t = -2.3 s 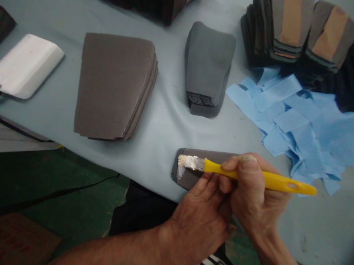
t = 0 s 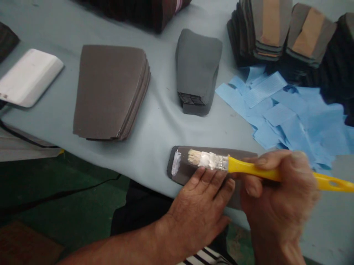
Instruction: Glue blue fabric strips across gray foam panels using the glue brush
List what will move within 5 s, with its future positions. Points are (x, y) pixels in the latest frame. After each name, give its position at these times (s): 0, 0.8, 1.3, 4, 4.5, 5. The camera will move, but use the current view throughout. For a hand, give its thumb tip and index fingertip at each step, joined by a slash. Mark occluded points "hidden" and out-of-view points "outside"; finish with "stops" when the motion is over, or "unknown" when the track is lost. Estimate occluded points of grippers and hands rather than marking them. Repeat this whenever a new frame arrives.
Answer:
yellow-handled glue brush: (271, 172) outside outside outside outside hidden
left hand: (233, 216)/(234, 180) (238, 211)/(235, 179) (223, 206)/(230, 180) unknown
right hand: (286, 150)/(264, 172) outside/(344, 205) outside/(337, 207) (327, 94)/(327, 88) outside unknown

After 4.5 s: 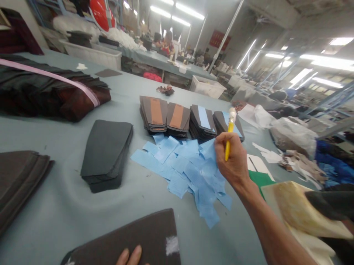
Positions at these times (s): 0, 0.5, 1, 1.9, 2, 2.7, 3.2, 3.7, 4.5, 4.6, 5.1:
yellow-handled glue brush: (230, 134) (196, 233) outside outside outside (106, 250) (106, 245) (107, 244) (104, 245) (103, 246) (106, 243)
blue fabric strip: (210, 155) outside outside outside outside outside outside outside outside outside outside
right hand: (217, 142)/(217, 142) (171, 240)/(178, 255) outside outside outside outside outside outside outside outside outside

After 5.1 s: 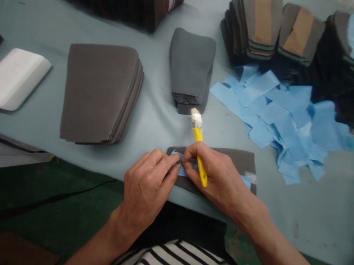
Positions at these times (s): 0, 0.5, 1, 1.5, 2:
yellow-handled glue brush: (200, 147) (199, 149) (280, 156) (274, 157) (277, 158)
blue fabric strip: (202, 170) (207, 169) (213, 166) stops
right hand: (187, 161)/(186, 162) (191, 165)/(188, 158) (255, 165)/(260, 163) (253, 167)/(258, 165) (252, 167)/(256, 166)

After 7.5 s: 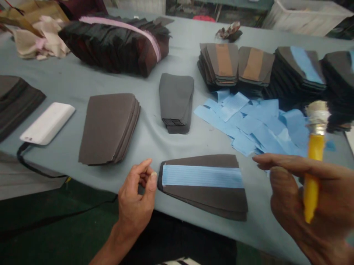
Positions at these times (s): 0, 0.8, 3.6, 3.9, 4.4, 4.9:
yellow-handled glue brush: hidden (298, 188) (274, 153) (227, 109) (185, 87) (201, 87)
dark gray fabric panel: (176, 96) (176, 96) (176, 96) (176, 96) (173, 98) (171, 104)
left hand: (152, 174)/(150, 162) (175, 177)/(172, 156) (177, 161)/(180, 146) (169, 151)/(172, 138) (166, 156)/(171, 143) (167, 136)/(163, 128)

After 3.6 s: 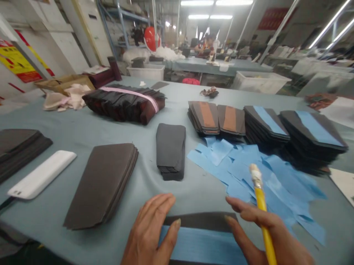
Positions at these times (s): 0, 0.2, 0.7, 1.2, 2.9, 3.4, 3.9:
yellow-handled glue brush: (264, 217) (215, 166) (180, 138) (191, 146) (314, 247) outside (289, 263)
dark gray fabric panel: (170, 145) (170, 145) (169, 146) (167, 157) (208, 205) (209, 258) (207, 251)
left hand: (173, 221)/(176, 202) (165, 208)/(168, 192) (161, 214)/(167, 198) (162, 195)/(160, 179) unknown
right hand: (225, 213)/(229, 208) (197, 173)/(199, 169) (177, 150)/(173, 145) (178, 155)/(180, 152) (281, 236)/(296, 239) (262, 258)/outside (257, 258)/outside

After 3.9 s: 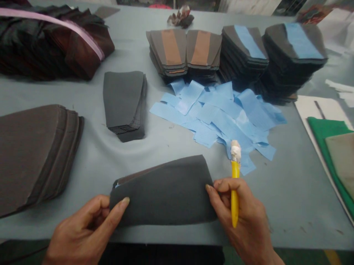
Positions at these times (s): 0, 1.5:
left hand: (127, 201)/(106, 223) (126, 197)/(110, 215)

